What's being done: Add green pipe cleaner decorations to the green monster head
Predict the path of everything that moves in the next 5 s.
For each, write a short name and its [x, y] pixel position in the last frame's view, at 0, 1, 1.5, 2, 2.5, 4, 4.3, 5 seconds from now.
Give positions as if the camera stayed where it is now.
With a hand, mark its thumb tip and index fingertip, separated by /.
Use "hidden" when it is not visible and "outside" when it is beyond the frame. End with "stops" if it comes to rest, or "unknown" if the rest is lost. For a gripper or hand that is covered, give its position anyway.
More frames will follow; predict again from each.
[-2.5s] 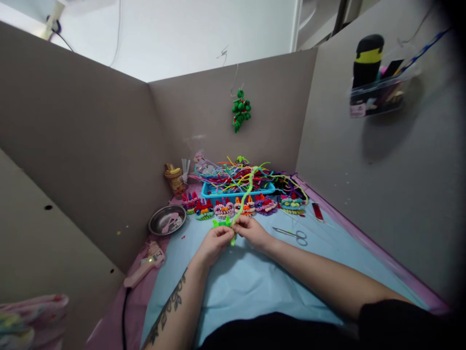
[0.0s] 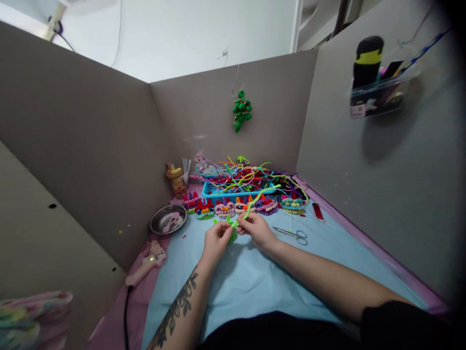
lime green pipe cleaner: [254, 202] [247, 200] [245, 199] [201, 216] [217, 199] [242, 199] stops
left hand: [234, 228]/[232, 230] [234, 229]/[234, 232] [235, 227]/[234, 229] [230, 226]/[227, 225] [232, 228]/[231, 226] [241, 236]/[239, 242] [239, 233]/[237, 240] [234, 230]/[230, 237]
right hand: [238, 219]/[239, 221] [237, 221]/[239, 224] [233, 226]/[233, 225] [235, 221]/[239, 228] [234, 223]/[239, 230] stops

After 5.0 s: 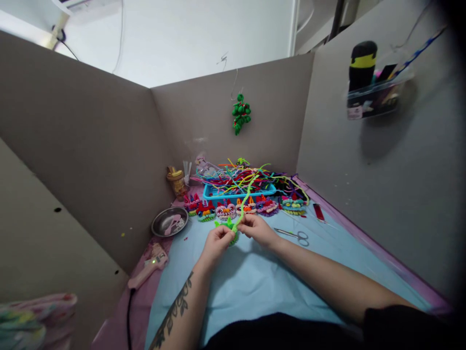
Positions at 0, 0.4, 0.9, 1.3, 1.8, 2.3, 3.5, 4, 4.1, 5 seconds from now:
green monster head: [226, 227] [225, 227] [228, 229] [227, 227] [227, 228] [227, 227] [230, 235] [230, 236] [229, 236] [232, 235]
lime green pipe cleaner: [245, 199] [254, 208] [250, 203] [261, 216] [263, 214] [261, 216] [267, 229] [267, 229] [236, 230] [264, 246]
left hand: [235, 232]/[231, 239] [238, 238]/[233, 244] [233, 235]/[229, 240] [237, 240]/[232, 245] [233, 237]/[236, 239] [239, 240]/[237, 241] [234, 231]/[231, 234] [231, 229]/[229, 232] [229, 227]/[228, 230] [234, 224]/[234, 221]
right hand: [237, 227]/[240, 229] [239, 232]/[238, 231] [240, 233]/[233, 229] [240, 235]/[237, 235] [242, 233]/[242, 237] [241, 235]/[240, 236] [239, 230]/[234, 231] [236, 233]/[233, 234] [234, 234]/[230, 236] [240, 231]/[245, 236]

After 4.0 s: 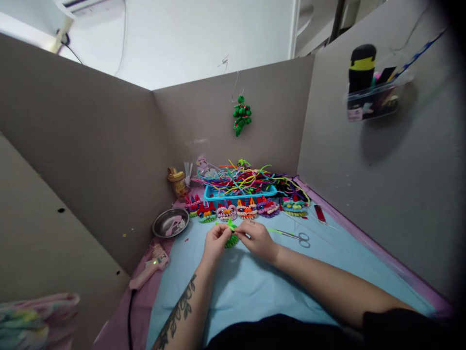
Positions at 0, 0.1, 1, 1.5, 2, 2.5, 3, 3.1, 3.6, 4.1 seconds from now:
green monster head: [231, 237] [230, 237] [233, 236] [231, 230] [227, 227] [228, 226] [228, 226] [228, 226] [230, 230] [232, 233]
lime green pipe cleaner: [268, 229] [237, 230] [265, 247] [271, 243] [266, 243] [269, 243] [269, 242] [269, 242] [266, 243] [264, 245]
left hand: [232, 229]/[230, 233] [230, 228]/[229, 231] [235, 224]/[235, 222] [239, 231]/[240, 231] [244, 234]/[244, 239] [241, 229]/[240, 235] [243, 231]/[241, 233] [243, 232]/[241, 229] [237, 233]/[237, 227] [234, 231]/[235, 228]
right hand: [237, 233]/[234, 235] [235, 235]/[231, 237] [241, 232]/[246, 237] [246, 233]/[248, 235] [244, 226]/[245, 230] [243, 226]/[247, 231] [244, 224]/[248, 228] [245, 224]/[248, 228] [243, 226]/[247, 231] [243, 228]/[240, 229]

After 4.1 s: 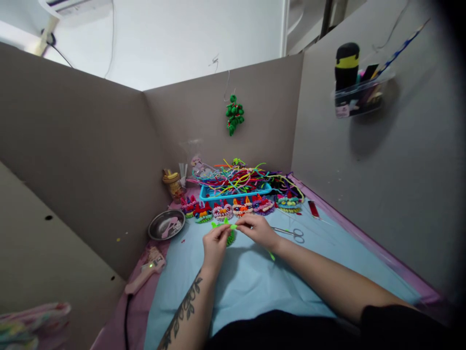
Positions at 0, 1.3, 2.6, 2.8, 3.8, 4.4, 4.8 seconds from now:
lime green pipe cleaner: [258, 243] [240, 238] [251, 241] [251, 238] [238, 233] [248, 244] [236, 231]
left hand: [229, 230]/[230, 227] [241, 238]/[243, 241] [234, 229]/[236, 229] [227, 225]/[232, 225] [236, 233]/[239, 240] [233, 230]/[234, 235] [235, 231]/[239, 239]

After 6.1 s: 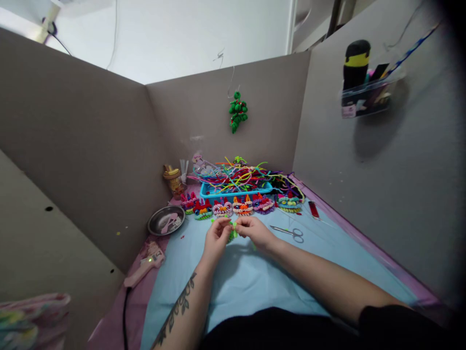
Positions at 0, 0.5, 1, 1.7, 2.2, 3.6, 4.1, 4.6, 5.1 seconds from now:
green monster head: [228, 230] [227, 229] [226, 229] [222, 224] [223, 225] [221, 224] [221, 224] [222, 224] [227, 231]
lime green pipe cleaner: [242, 234] [250, 227] [233, 212] [242, 231] [241, 228] [238, 226] [235, 225] [236, 226] [242, 233]
left hand: [231, 226]/[232, 221] [230, 229]/[233, 229] [233, 227]/[231, 223] [234, 231]/[235, 232] [231, 229]/[233, 228] [231, 226]/[235, 230] [232, 227]/[232, 236] [231, 226]/[233, 233] [229, 229]/[232, 226]
right hand: [234, 227]/[239, 232] [239, 215]/[237, 224] [234, 224]/[233, 224] [237, 226]/[241, 230] [235, 224]/[237, 226] [239, 225]/[238, 229] [236, 226]/[232, 225] [239, 224]/[240, 229] [235, 226]/[240, 232]

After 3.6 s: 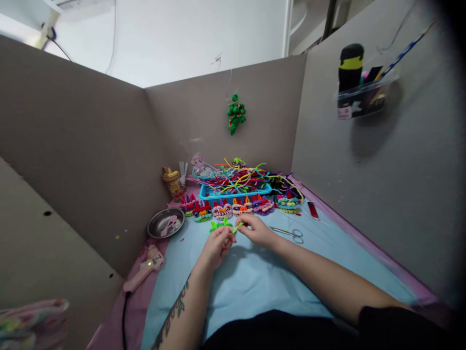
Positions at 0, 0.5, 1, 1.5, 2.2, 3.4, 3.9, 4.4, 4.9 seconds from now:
green monster head: [221, 226] [221, 226] [221, 226] [227, 233] [227, 233] [226, 231] [221, 227] stops
lime green pipe cleaner: [238, 227] [235, 227] [236, 228] [242, 235] [243, 243] [235, 229] stops
right hand: [239, 227]/[237, 230] [236, 228]/[232, 227] [238, 226]/[240, 231] [235, 228]/[240, 234] [231, 233]/[236, 239] [235, 230]/[237, 234] stops

